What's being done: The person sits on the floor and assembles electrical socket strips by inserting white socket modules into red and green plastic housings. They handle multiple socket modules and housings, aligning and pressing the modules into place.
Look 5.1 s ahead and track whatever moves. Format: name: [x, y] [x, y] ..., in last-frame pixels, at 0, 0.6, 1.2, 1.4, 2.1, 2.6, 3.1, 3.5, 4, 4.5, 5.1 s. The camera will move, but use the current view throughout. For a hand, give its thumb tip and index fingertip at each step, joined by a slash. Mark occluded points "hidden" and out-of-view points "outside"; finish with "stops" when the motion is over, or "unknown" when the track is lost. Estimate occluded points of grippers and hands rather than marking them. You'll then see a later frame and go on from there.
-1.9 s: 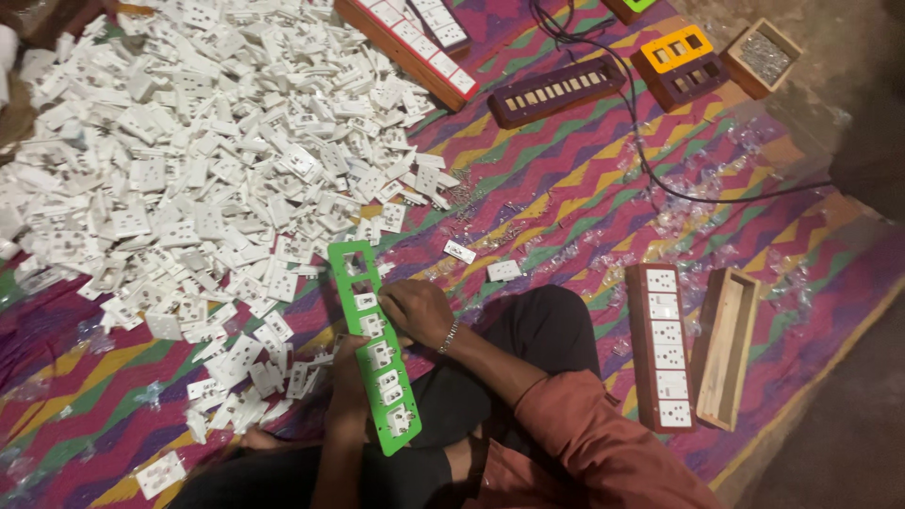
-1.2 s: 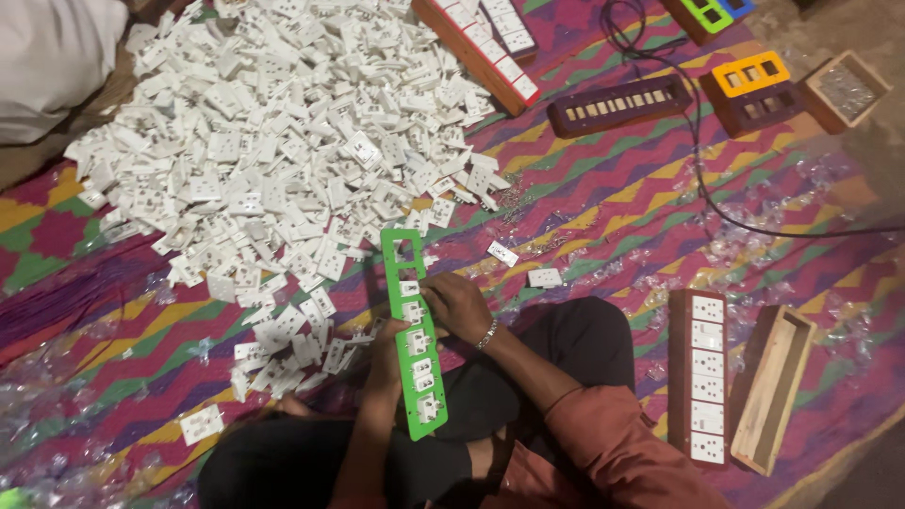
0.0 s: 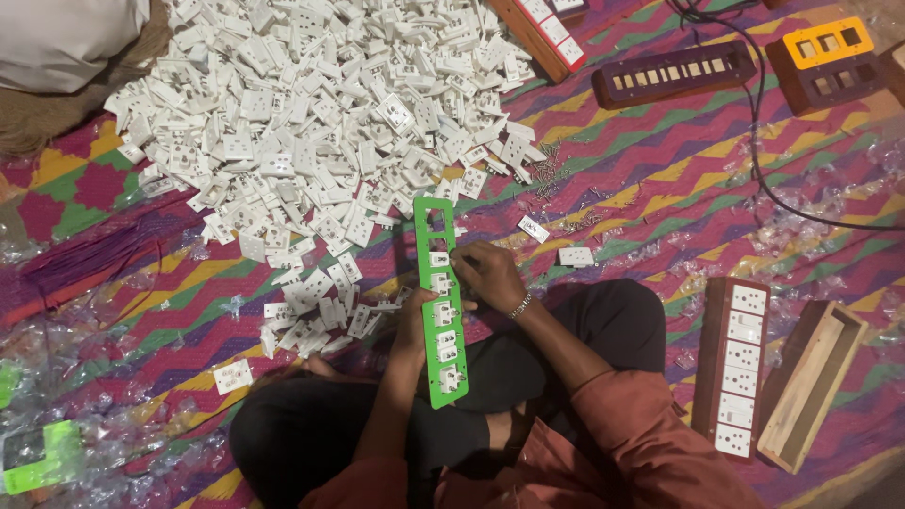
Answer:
left hand: [431, 292]/[454, 288] [433, 292]/[454, 284] [433, 293]/[451, 288] [433, 292]/[452, 285] [431, 291]/[452, 284] [430, 292]/[453, 287] [432, 295]/[450, 286] [434, 296]/[454, 290] [433, 291]/[453, 287] [440, 295]/[454, 285] [451, 295]/[457, 283]

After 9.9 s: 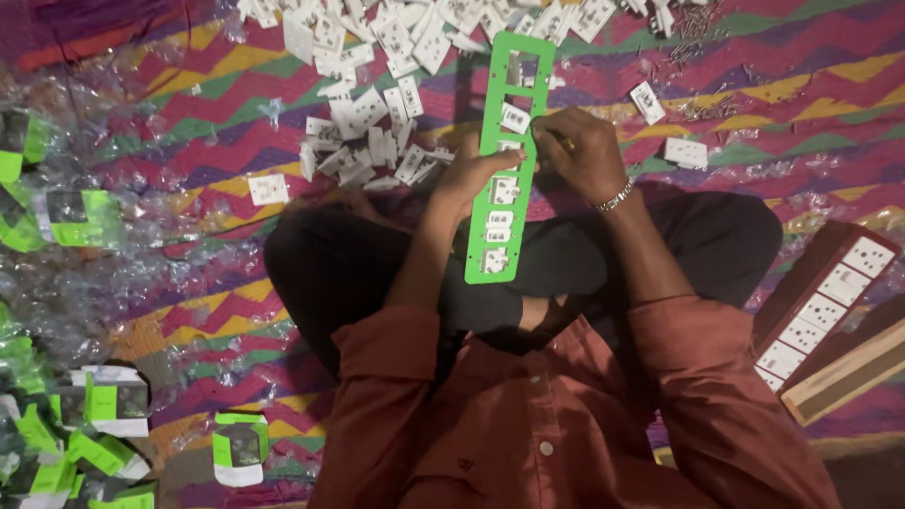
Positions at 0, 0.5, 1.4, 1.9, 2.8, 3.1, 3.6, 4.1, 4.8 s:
left hand: [521, 156]/[526, 141] [523, 156]/[526, 145] [518, 146]/[531, 134] [519, 137]/[520, 117] [517, 133]/[520, 117] [521, 134]/[520, 121] [521, 139]/[512, 126] [528, 139]/[527, 131] [516, 149]/[516, 136]
right hand: [542, 137]/[540, 127] [535, 135]/[541, 129] [548, 141]/[546, 118] [529, 150]/[536, 104] [528, 145]/[533, 140] [533, 139]/[536, 128] [538, 140]/[543, 134] [539, 140]/[547, 145] [731, 56]/[733, 53]

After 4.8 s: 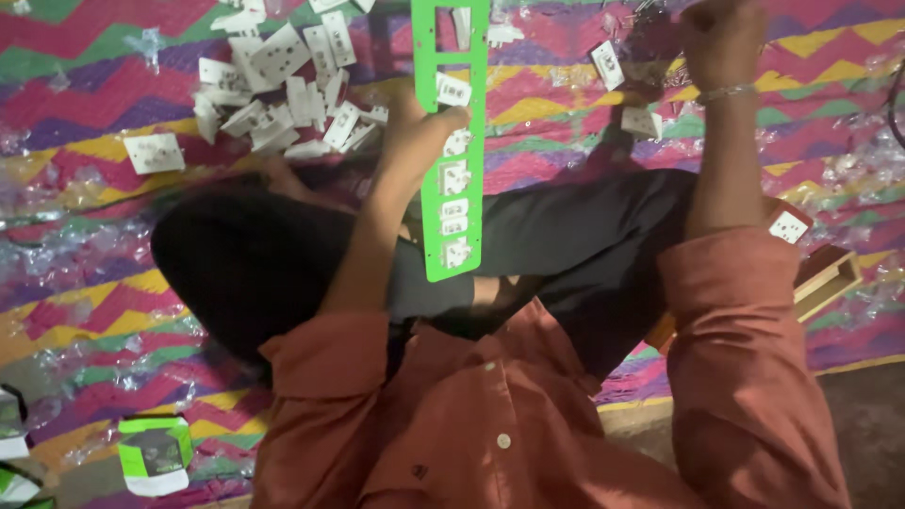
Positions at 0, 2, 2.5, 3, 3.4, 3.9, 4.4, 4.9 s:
right hand: [690, 18]/[692, 14] [657, 5]/[663, 5] [491, 110]/[491, 112] [497, 102]/[498, 104] [493, 104]/[492, 104] [489, 112]/[485, 100] [488, 110]/[494, 104] [490, 117]/[486, 102]

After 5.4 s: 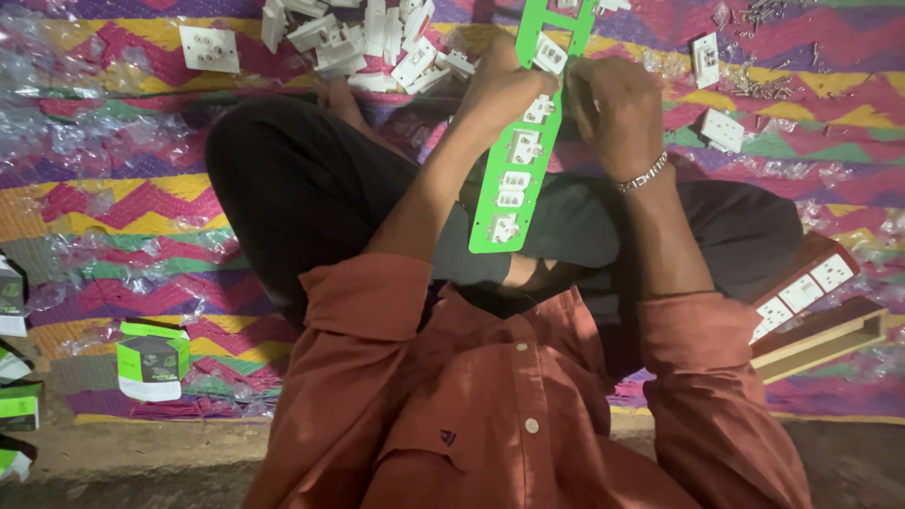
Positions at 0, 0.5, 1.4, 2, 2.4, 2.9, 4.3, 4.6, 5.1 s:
long green socket faceplate with white modules: [536, 107] [535, 108] [533, 108] [532, 115] [553, 150] [559, 146] [579, 106] stops
left hand: [551, 77]/[540, 64] [555, 79]/[553, 71] [550, 82]/[548, 76] [547, 84]/[561, 58] [577, 127]/[604, 93] [566, 155]/[584, 89] [596, 122]/[595, 46] [597, 124]/[596, 50] [590, 125]/[591, 54]
right hand: [573, 79]/[576, 73] [568, 72]/[579, 76] [569, 80]/[573, 63] [597, 52]/[606, 79] [775, 62]/[783, 46] [740, 65]/[751, 57] [622, 71]/[625, 71] [619, 74]/[623, 72] [605, 73]/[610, 59]

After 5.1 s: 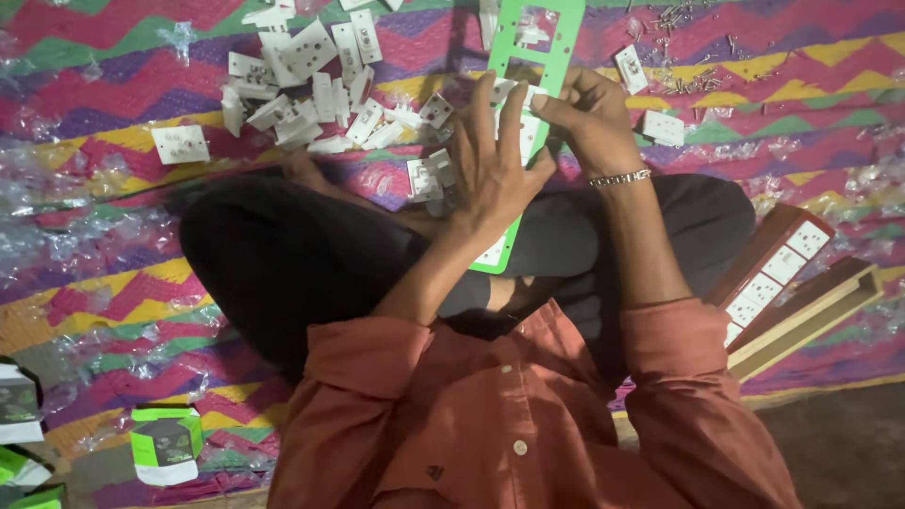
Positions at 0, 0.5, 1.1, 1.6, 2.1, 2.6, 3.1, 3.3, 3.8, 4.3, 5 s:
long green socket faceplate with white modules: [519, 133] [512, 133] [503, 131] [479, 124] [493, 126] [488, 164] [496, 162] [499, 160] stops
left hand: [536, 147]/[518, 87] [532, 153]/[526, 89] [531, 145]/[532, 93] [478, 104]/[473, 68] [489, 115]/[486, 84] [476, 138]/[479, 112] [490, 140]/[493, 119] [492, 140]/[495, 117] [496, 136]/[498, 116] [501, 138]/[505, 114] [506, 151]/[503, 116]

